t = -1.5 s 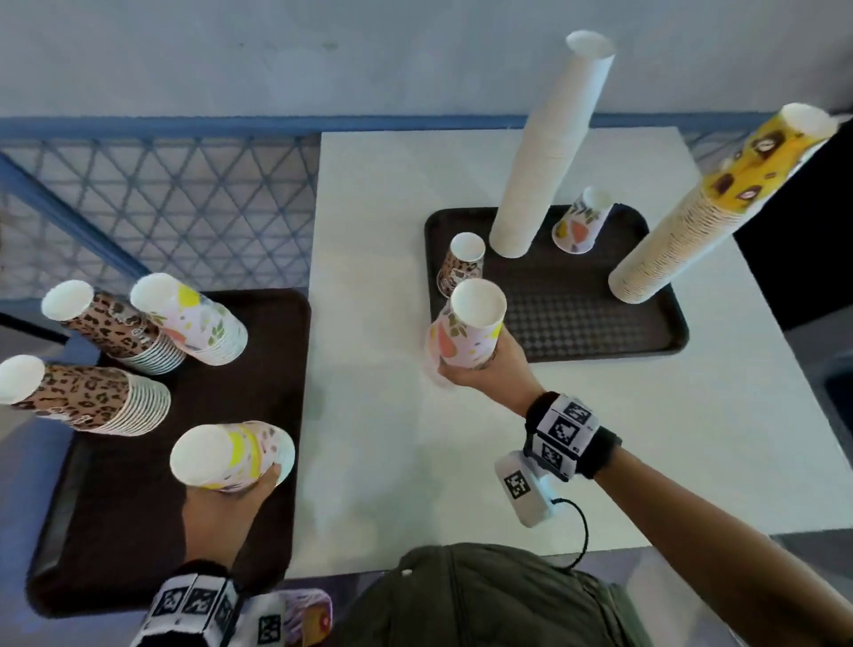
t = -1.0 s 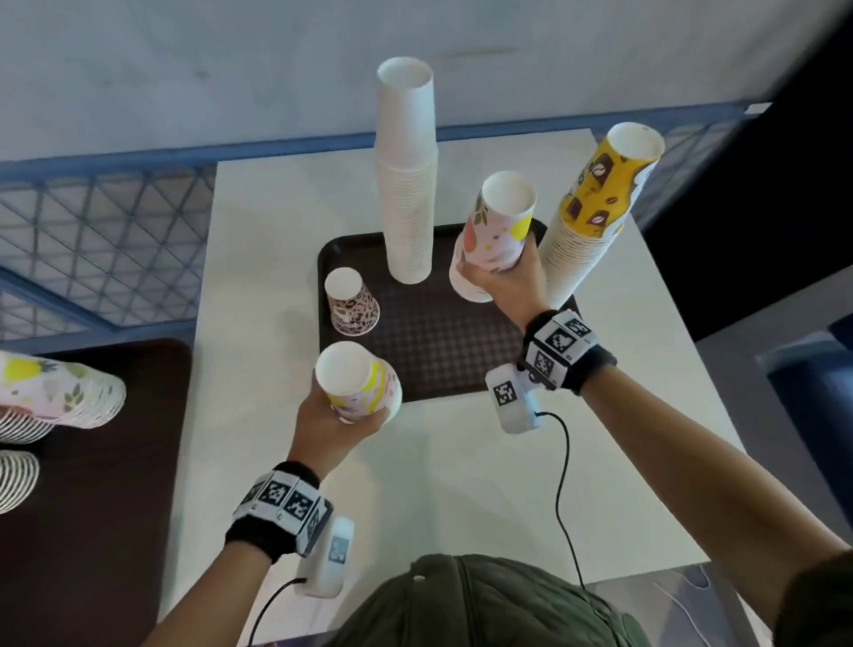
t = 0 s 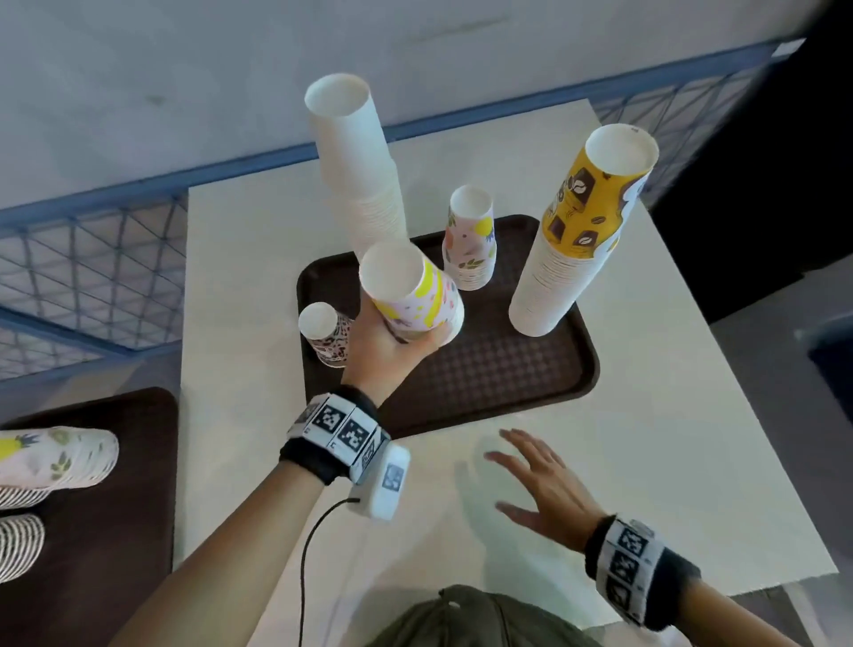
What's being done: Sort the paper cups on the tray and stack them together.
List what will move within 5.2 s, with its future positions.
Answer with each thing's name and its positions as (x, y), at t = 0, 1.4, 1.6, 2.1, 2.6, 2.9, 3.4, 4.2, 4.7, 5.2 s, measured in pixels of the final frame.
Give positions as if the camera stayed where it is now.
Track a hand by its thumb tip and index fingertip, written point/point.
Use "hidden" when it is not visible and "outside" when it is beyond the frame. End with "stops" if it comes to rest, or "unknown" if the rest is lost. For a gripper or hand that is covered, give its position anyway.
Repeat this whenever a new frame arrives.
pink fruit-print cup stack: (412, 291) (476, 215) (476, 215) (476, 215) (476, 215) (476, 215) (476, 215) (476, 215) (476, 215) hidden
pink fruit-print cup stack: (51, 458) (51, 458) (51, 458) (51, 458) (82, 485) (109, 495) (115, 495) (394, 351) (494, 67) (475, 166)
leopard-print cup stack: (19, 547) (19, 547) (19, 547) outside (62, 550) (91, 568) (114, 561) (265, 495) (279, 490) (268, 458)
left hand: (448, 322)/(406, 291) (99, 619)/(98, 609) outside outside outside (29, 633)/(3, 585) (84, 602)/(37, 588) (254, 559)/(241, 492) (300, 537)/(273, 486) (293, 501)/(266, 452)
right hand: (492, 507)/(488, 455) (452, 540)/(492, 494) (338, 513)/(345, 490) outside (27, 532)/(35, 470) (42, 563)/(77, 483) (57, 555)/(88, 484) (338, 409)/(375, 344) (427, 131)/(491, 84) (441, 201)/(516, 154)

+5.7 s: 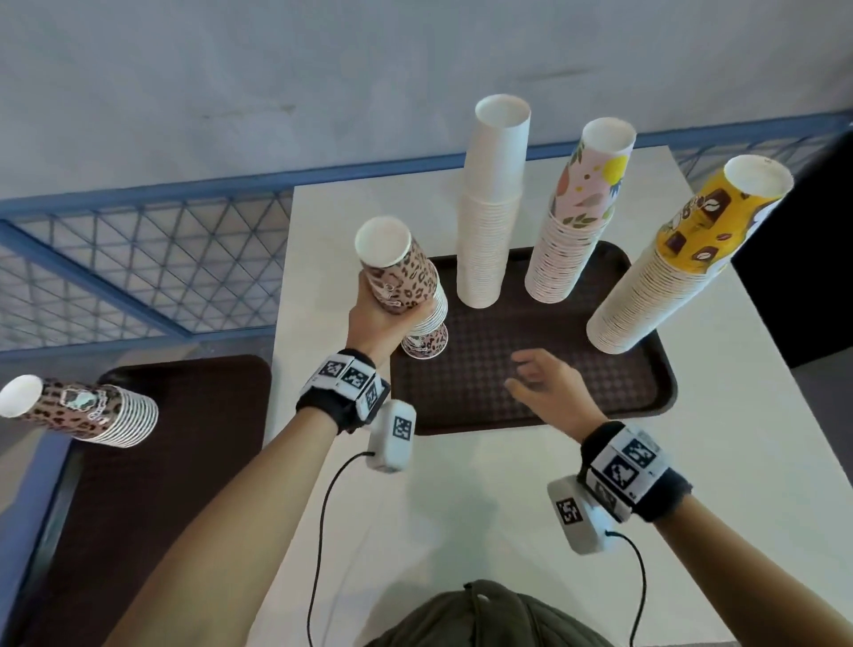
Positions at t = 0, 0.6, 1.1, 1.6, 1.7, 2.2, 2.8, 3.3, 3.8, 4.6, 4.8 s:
leopard-print cup stack: (401, 276) (416, 311) (416, 311) (416, 311) (416, 311) (416, 311) hidden hidden hidden hidden hidden
leopard-print cup stack: (80, 410) (80, 410) (108, 412) (177, 526) (171, 509) (294, 238) (422, 293) stops
left hand: (439, 306)/(392, 270) (155, 447)/(109, 451) (111, 406)/(74, 396) (196, 556)/(184, 522) (186, 535)/(178, 501) (337, 281)/(299, 235) (417, 428)/(385, 380) (398, 599)/(406, 512) (418, 614)/(405, 528) (646, 167)/(619, 85) (646, 182)/(624, 113)
right hand: (503, 384)/(509, 362) (233, 424)/(244, 394) (279, 485)/(296, 423) (375, 562)/(362, 478) (392, 574)/(381, 482) (504, 596)/(489, 492) (566, 584)/(565, 506) (576, 583)/(568, 503) (597, 572)/(593, 536) (676, 280)/(749, 200) (667, 274)/(719, 207)

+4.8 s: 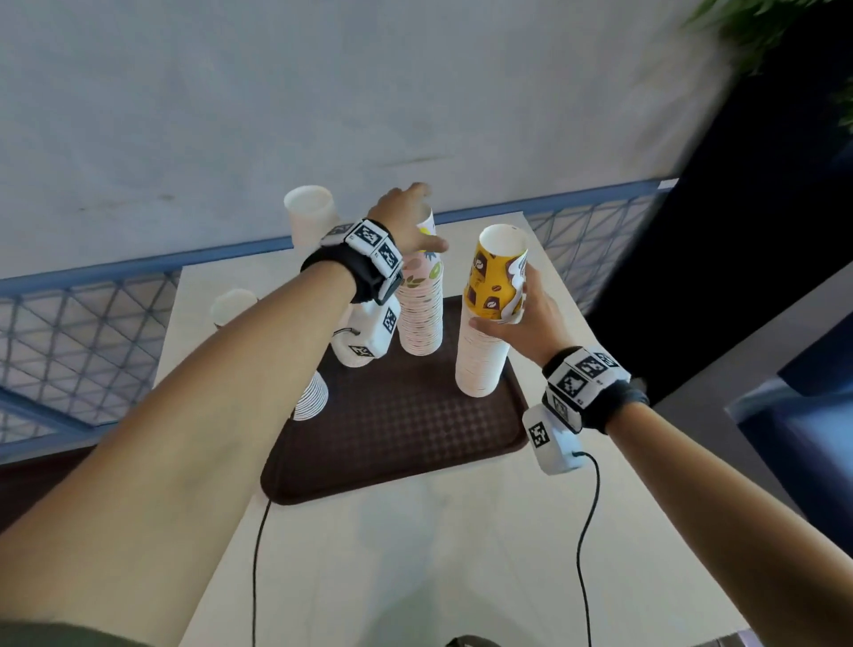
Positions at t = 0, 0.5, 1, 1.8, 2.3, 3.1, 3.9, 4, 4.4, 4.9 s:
pink fruit-print cup stack: (420, 283) (401, 344) (338, 379) (343, 415) stops
tall white cup stack: (313, 221) (313, 221) (313, 221) (340, 274) (415, 270) (492, 278) (485, 288) (488, 291) stops
yellow coffee-print cup stack: (490, 310) (490, 306) (484, 309) (487, 309) (472, 322) (455, 335) (442, 339) (436, 333) (427, 312) (427, 301)
left hand: (446, 247)/(425, 193) (411, 318)/(416, 274) (336, 361)/(346, 311) (336, 221)/(324, 200) (423, 217)/(414, 188) (509, 202)/(481, 157) (454, 308)/(440, 256) (447, 297)/(432, 246) (441, 287)/(428, 238) (439, 247)/(410, 178)
right hand: (473, 321)/(508, 263) (476, 320)/(503, 276) (467, 323)/(495, 279) (473, 321)/(500, 280) (456, 340)/(480, 292) (503, 325)/(514, 303) (464, 291)/(477, 243) (470, 294)/(482, 245) (473, 299)/(487, 251) (474, 303)/(509, 246)

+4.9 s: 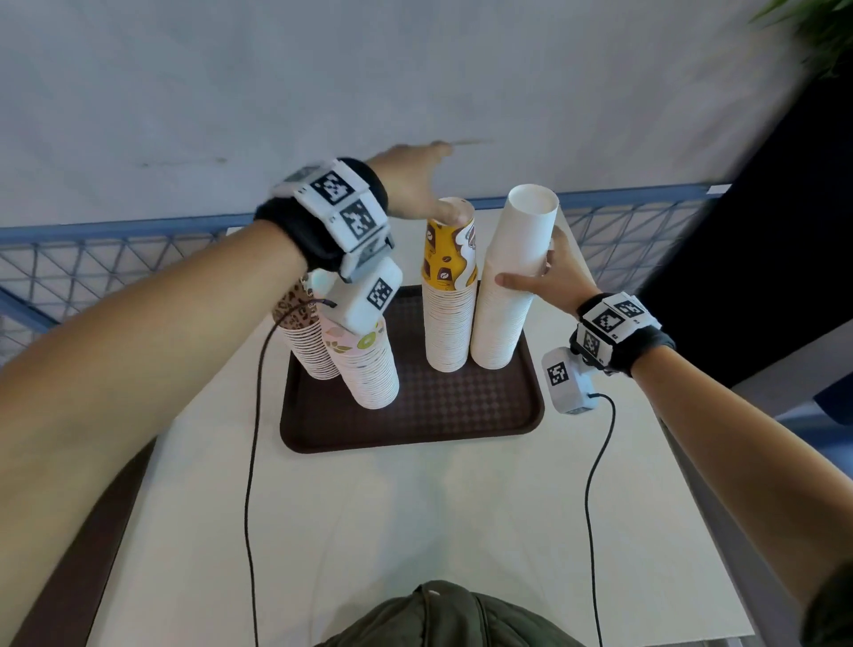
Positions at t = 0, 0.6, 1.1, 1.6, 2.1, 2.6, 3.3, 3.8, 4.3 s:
pink fruit-print cup stack: (360, 355) (360, 355) (323, 318) (337, 269) (349, 241) (352, 244) stops
leopard-print cup stack: (303, 326) (303, 326) (260, 296) (291, 287) (291, 257) (295, 258) (301, 266) stops
tall white cup stack: (513, 277) (515, 271) (515, 271) (515, 271) (515, 271) (515, 271) (515, 271) (522, 263) (505, 227)
yellow coffee-print cup stack: (449, 285) (449, 285) (449, 285) (449, 285) (449, 285) (449, 285) (449, 285) (451, 272) (438, 235)
left hand: (467, 218)/(447, 151) (268, 272)/(241, 221) (309, 355)/(273, 304) (337, 349)/(305, 319) (334, 316)/(302, 288) (332, 323)/(296, 289) (429, 383)/(407, 338) (466, 353)/(429, 321) (459, 317)/(422, 290)
right hand: (496, 281)/(539, 231) (390, 390)/(409, 331) (337, 393)/(384, 339) (349, 342)/(385, 314) (354, 314)/(389, 284) (353, 319)/(398, 282) (484, 374)/(522, 352) (474, 344)/(510, 323) (471, 311)/(504, 286)

